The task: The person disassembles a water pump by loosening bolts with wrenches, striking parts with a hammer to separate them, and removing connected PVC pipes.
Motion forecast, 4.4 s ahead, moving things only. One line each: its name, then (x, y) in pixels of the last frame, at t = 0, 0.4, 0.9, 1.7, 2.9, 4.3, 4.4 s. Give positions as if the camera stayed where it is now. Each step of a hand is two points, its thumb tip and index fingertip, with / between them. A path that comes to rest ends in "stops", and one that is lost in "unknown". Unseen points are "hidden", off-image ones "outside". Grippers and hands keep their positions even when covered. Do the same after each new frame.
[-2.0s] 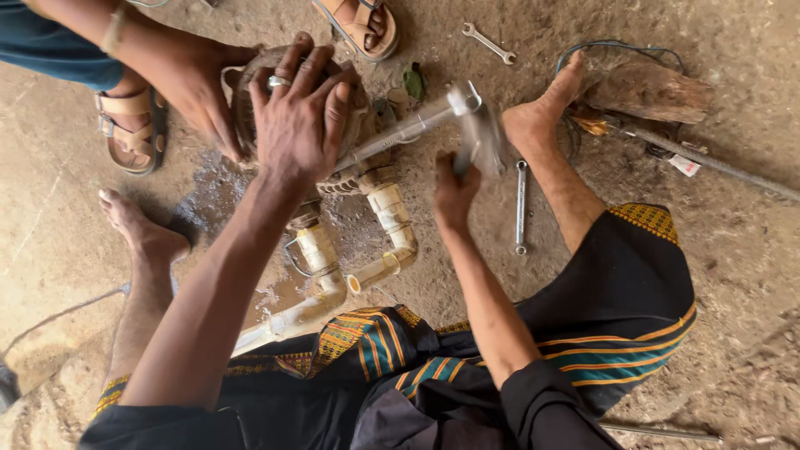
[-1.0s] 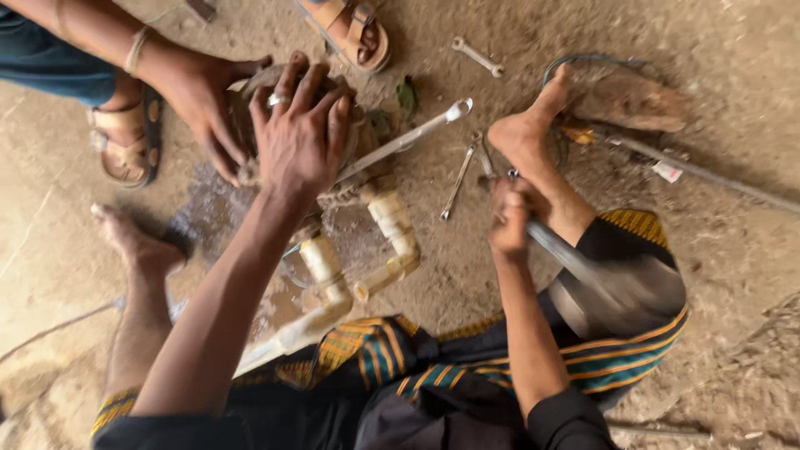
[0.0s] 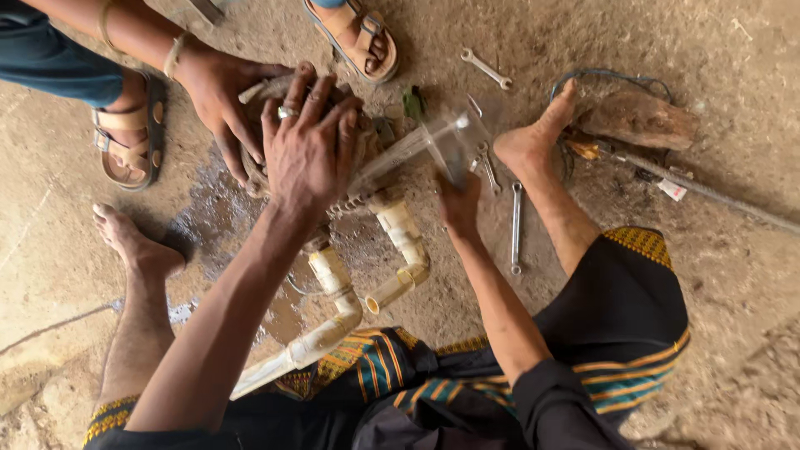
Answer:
metal hammer: (450, 156) (538, 278) (522, 257) (588, 207) (517, 169) (540, 177) (561, 199)
left hand: (352, 117)/(354, 105) (351, 116)/(353, 103) (349, 113)/(352, 100) (349, 113)/(347, 97) (341, 107)/(341, 91) stops
right hand: (445, 171)/(443, 183) (469, 192)/(465, 201) (454, 183)/(459, 192) (483, 174)/(477, 178) (462, 150)/(452, 151) (521, 134)/(516, 176) (502, 142)/(500, 183)

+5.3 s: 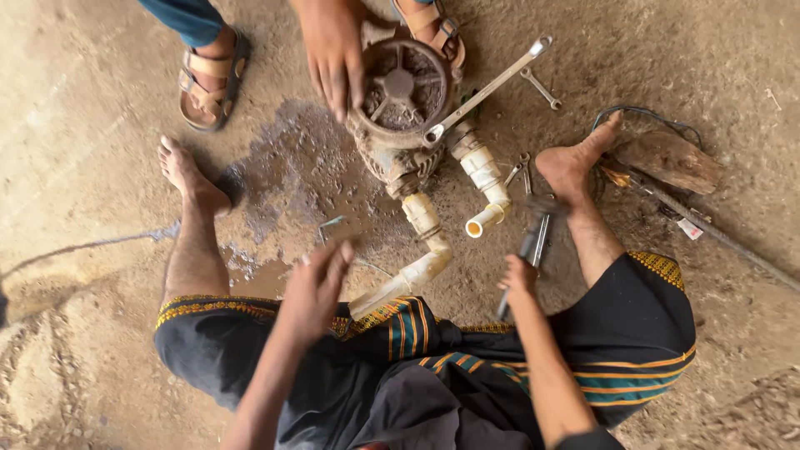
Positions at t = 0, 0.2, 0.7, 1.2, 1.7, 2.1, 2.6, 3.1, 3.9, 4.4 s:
metal hammer: (526, 250) (506, 256) (479, 274) (479, 274) (479, 274) (479, 274) (498, 268) (482, 241) hidden hidden
long silver ring wrench: (488, 90) (488, 90) (465, 121) (499, 95) (574, 139) (615, 163) hidden hidden hidden hidden
rusty water pump with white PVC pipes: (406, 122) (406, 122) (399, 127) (403, 127) (398, 128) (418, 133) (414, 137) (395, 141) (409, 138) (397, 138)
left hand: (350, 244)/(355, 242) (399, 317)/(381, 281) (405, 300)/(397, 274) (397, 296)/(401, 268) (372, 303)/(385, 273) (332, 301)/(355, 274) (328, 295)/(341, 264) (329, 290)/(337, 263) (332, 280)/(345, 252) (220, 183)/(244, 158)
right hand: (508, 256)/(513, 262) (492, 265)/(506, 275) (516, 115)/(543, 79) (505, 86)/(516, 65) (526, 99)/(537, 94) (611, 166)/(600, 171) (505, 269)/(530, 270) (554, 250)/(556, 251) (507, 174)/(480, 163) (322, 252)/(338, 237)

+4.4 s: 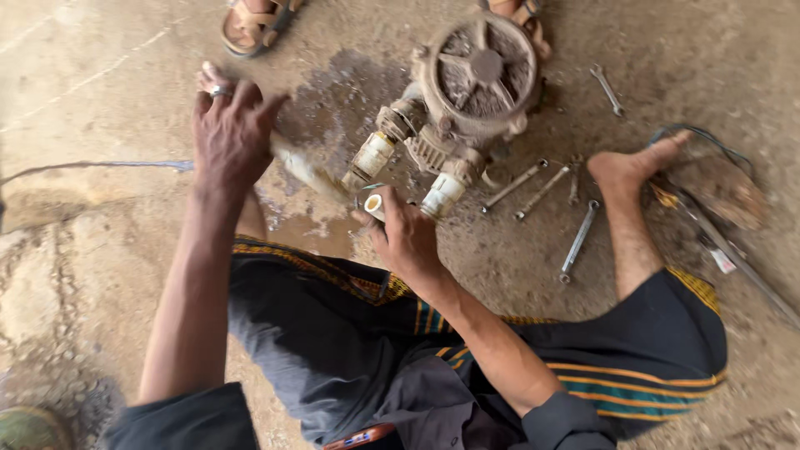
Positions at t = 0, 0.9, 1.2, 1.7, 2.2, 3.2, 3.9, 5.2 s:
rusty water pump with white PVC pipes: (459, 106) (458, 99) (467, 99) (476, 109) stops
left hand: (255, 116)/(287, 93) (208, 100)/(246, 93) (237, 97)/(265, 97) (222, 103)/(244, 93) (243, 107)/(258, 95) (240, 102)/(259, 95) (247, 99)/(264, 95) (440, 175)/(409, 132)
right hand: (359, 213)/(377, 200) (366, 205)/(374, 186) (366, 199)/(372, 180) (431, 266)/(442, 247) (479, 279)/(474, 279) (473, 273)/(471, 275) (474, 275)/(473, 274) (477, 278)/(476, 280)

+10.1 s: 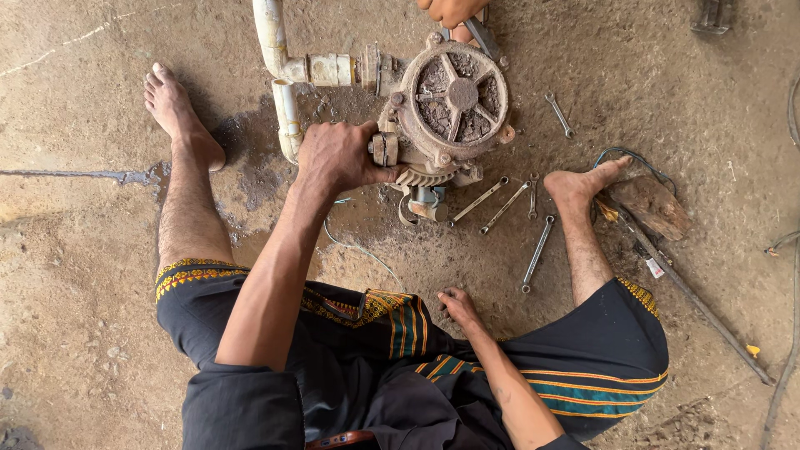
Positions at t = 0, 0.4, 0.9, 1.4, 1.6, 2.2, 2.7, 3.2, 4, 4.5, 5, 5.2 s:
left hand: (403, 185)/(368, 141) (405, 184)/(371, 141) (399, 183)/(374, 137) (404, 182)/(369, 144) (405, 180)/(370, 144) (408, 185)/(371, 148) (413, 182)/(370, 158) stops

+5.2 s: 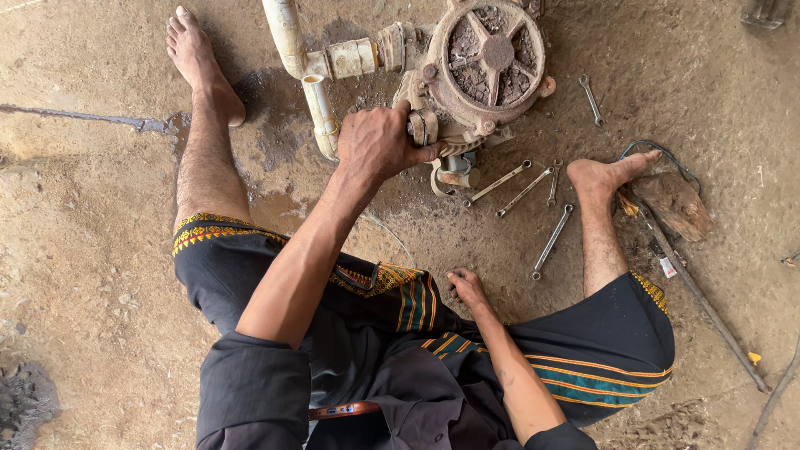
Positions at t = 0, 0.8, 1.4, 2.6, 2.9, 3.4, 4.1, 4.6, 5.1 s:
rusty water pump with white PVC pipes: (470, 82) (470, 86) (474, 86) (479, 78) (486, 84) (484, 87) (482, 86) (490, 94) (490, 89)
left hand: (441, 156)/(397, 126) (438, 161)/(395, 106) (440, 158)/(425, 81) (443, 150)/(397, 117) (448, 155)/(406, 105) (447, 158)/(402, 114) (447, 153)/(403, 119) (448, 158)/(408, 112) (449, 157)/(409, 109)
right hand: (449, 273)/(446, 278) (449, 275)/(446, 278) (446, 274)/(443, 275) (447, 273)/(445, 279) (445, 274)/(445, 281) (445, 275)/(444, 282) (544, 192)/(546, 164) (535, 173)/(561, 146) (534, 135)/(578, 112)

